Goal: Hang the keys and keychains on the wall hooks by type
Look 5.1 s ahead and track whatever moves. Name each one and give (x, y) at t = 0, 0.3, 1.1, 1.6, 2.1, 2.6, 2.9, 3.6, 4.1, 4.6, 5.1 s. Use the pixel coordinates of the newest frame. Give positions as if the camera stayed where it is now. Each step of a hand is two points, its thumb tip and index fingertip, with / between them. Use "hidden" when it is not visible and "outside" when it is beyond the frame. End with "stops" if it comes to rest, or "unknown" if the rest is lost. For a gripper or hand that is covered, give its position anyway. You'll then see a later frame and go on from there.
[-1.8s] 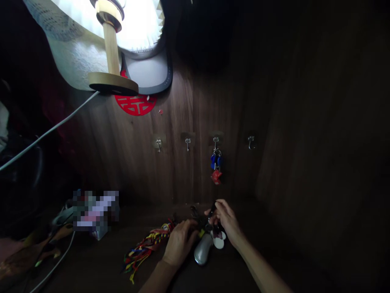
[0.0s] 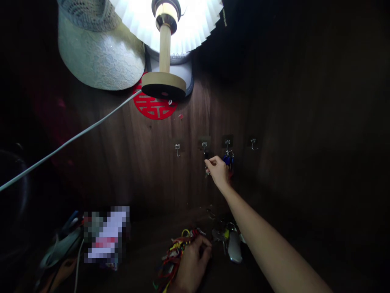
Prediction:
left hand: (208, 247)/(213, 251) (208, 249)/(213, 252) (213, 249)/(217, 252) (213, 248)/(215, 249) (196, 243)/(197, 227) (198, 234)/(200, 235) (203, 236)/(204, 234) (212, 236)/(217, 245) (208, 232)/(220, 243) (221, 250)/(220, 240) (220, 252)/(214, 232)
right hand: (206, 159)/(208, 164) (206, 163)/(208, 169) (220, 198)/(221, 202) (230, 224)/(230, 228) (229, 223)/(229, 227) (228, 218)/(228, 223) (220, 234)/(217, 232) (220, 233)/(220, 239) (223, 214)/(222, 218) (224, 214)/(222, 216) (227, 213)/(229, 218)

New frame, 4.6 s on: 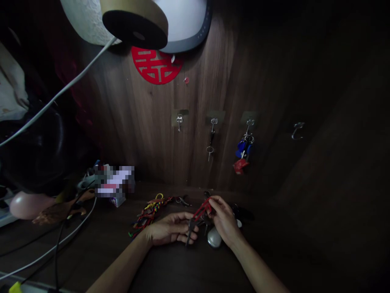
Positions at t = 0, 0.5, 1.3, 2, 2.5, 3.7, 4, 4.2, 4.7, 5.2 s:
silver keys on red cord: (196, 218) (197, 214) (208, 179) (210, 137) (208, 142) (210, 147) stops
reddish-brown strap keychain: (180, 200) (180, 200) (180, 200) (180, 200) (180, 200) (180, 200) (180, 200) (180, 200) (180, 200) (168, 201)
multicolored braided cord keychain: (145, 216) (145, 216) (145, 216) (145, 216) (145, 216) (145, 216) (145, 216) (145, 216) (129, 226) (144, 223)
left hand: (190, 229)/(196, 220) (190, 229)/(195, 211) (188, 215)/(192, 210) (188, 213)/(191, 209) (187, 213)/(191, 209) (191, 219)/(191, 228) (185, 217)/(187, 220) (171, 210)/(176, 205) (157, 206)/(158, 193) (160, 196)/(158, 188)
right hand: (210, 200)/(211, 201) (214, 200)/(216, 206) (213, 175)/(209, 166) (209, 134)/(211, 127) (206, 143)/(213, 130) (221, 202)/(214, 196) (215, 214)/(206, 211) (211, 217)/(202, 216) stops

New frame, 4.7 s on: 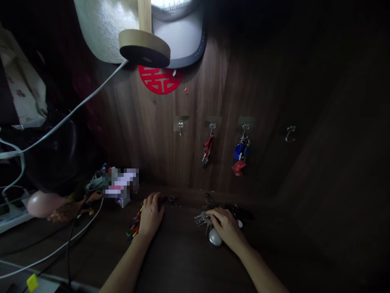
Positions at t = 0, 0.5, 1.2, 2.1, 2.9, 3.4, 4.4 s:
blue key on yellow loop: hidden hidden hidden (178, 199) (186, 217) stops
reddish-brown strap keychain: (171, 201) (171, 201) (172, 200) (190, 214) (190, 204) (188, 201) (186, 210)
multicolored braided cord keychain: (135, 223) (149, 220) (170, 214) (155, 222) (173, 231) stops
left hand: (160, 206)/(161, 193) (163, 196)/(161, 189) (171, 199)/(167, 193) (188, 214)/(188, 206) (177, 201)/(181, 201) (175, 199)/(176, 195) (177, 214)/(175, 220)
right hand: (212, 215)/(205, 216) (211, 214)/(205, 216) (210, 211)/(203, 212) (195, 213)/(193, 214) (207, 203)/(206, 203) (203, 203)/(203, 203) (202, 209)/(198, 209)

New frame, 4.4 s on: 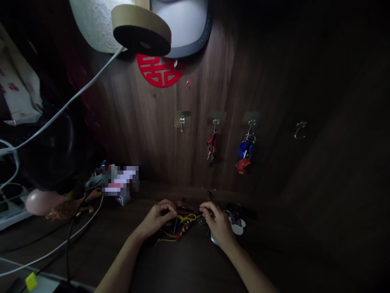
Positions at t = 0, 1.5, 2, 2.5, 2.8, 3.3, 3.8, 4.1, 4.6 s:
single key on red loop: hidden (192, 214) (192, 216) (190, 213) (193, 208) (208, 195) (217, 150) (219, 138) (216, 138)
reddish-brown strap keychain: (188, 209) (180, 204) (184, 207) (183, 205) (185, 206) (189, 208) stops
multicolored braided cord keychain: (175, 233) (179, 232) (181, 229) (180, 229) (177, 224) stops
left hand: (178, 214)/(175, 220) (187, 208)/(191, 213) (186, 207)/(187, 211) (189, 211)/(187, 217) (178, 199)/(181, 203) (180, 204)/(180, 211) stops
right hand: (204, 209)/(200, 209) (194, 212)/(195, 216) (195, 210)/(192, 212) (191, 215)/(192, 219) (197, 209)/(198, 215) (210, 197)/(210, 200) (220, 152)/(220, 154) (219, 137)/(220, 139) (217, 135)/(218, 137)

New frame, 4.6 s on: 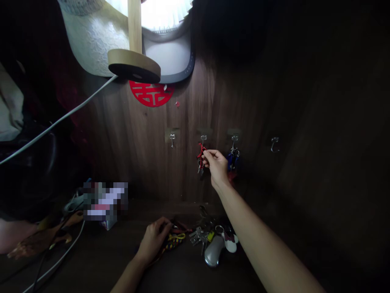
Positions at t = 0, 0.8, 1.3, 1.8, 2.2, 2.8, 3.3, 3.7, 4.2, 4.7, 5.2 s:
single key on red loop: (204, 153) (202, 162) stops
blue key on yellow loop: (178, 236) (178, 236) (178, 236) (178, 236) (172, 239) (178, 233) (178, 228) (174, 227) (176, 230) (183, 227) (187, 220)
left hand: (172, 223)/(172, 231) (171, 223)/(172, 230) (170, 222)/(171, 229) (148, 210)/(155, 212) (152, 215)/(153, 219) (177, 240)/(179, 229) (177, 229)/(182, 227) (171, 220)/(179, 228) (172, 222)/(181, 223) (178, 231)/(181, 233) (169, 221)/(171, 220)
right hand: (205, 151)/(206, 153) (202, 173)/(204, 171) (196, 206)/(197, 205) (180, 241)/(174, 237) (185, 237)/(181, 239) (185, 226)/(182, 228) (187, 217)/(187, 216) (189, 219)/(185, 215) (183, 227)/(179, 228) (190, 215)/(191, 219) (196, 208)/(195, 212)

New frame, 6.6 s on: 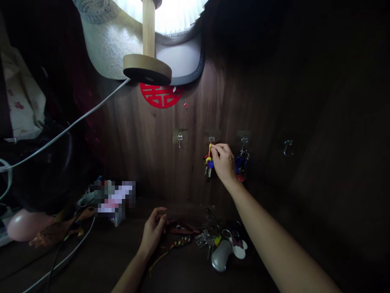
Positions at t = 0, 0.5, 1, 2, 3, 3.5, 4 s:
reddish-brown strap keychain: (183, 230) (183, 230) (183, 230) (183, 230) (176, 238) (183, 232) (183, 225)
left hand: (167, 214)/(167, 211) (167, 215)/(167, 213) (168, 216)/(168, 216) (170, 220)/(171, 221) (164, 222)/(168, 225) (177, 230)/(180, 233) (171, 223)/(174, 223)
right hand: (213, 149)/(208, 147) (208, 156)/(211, 155) (210, 175)/(209, 171) (195, 236)/(189, 236) (186, 252)/(184, 254) (188, 239)/(181, 228) (198, 224)/(197, 225)

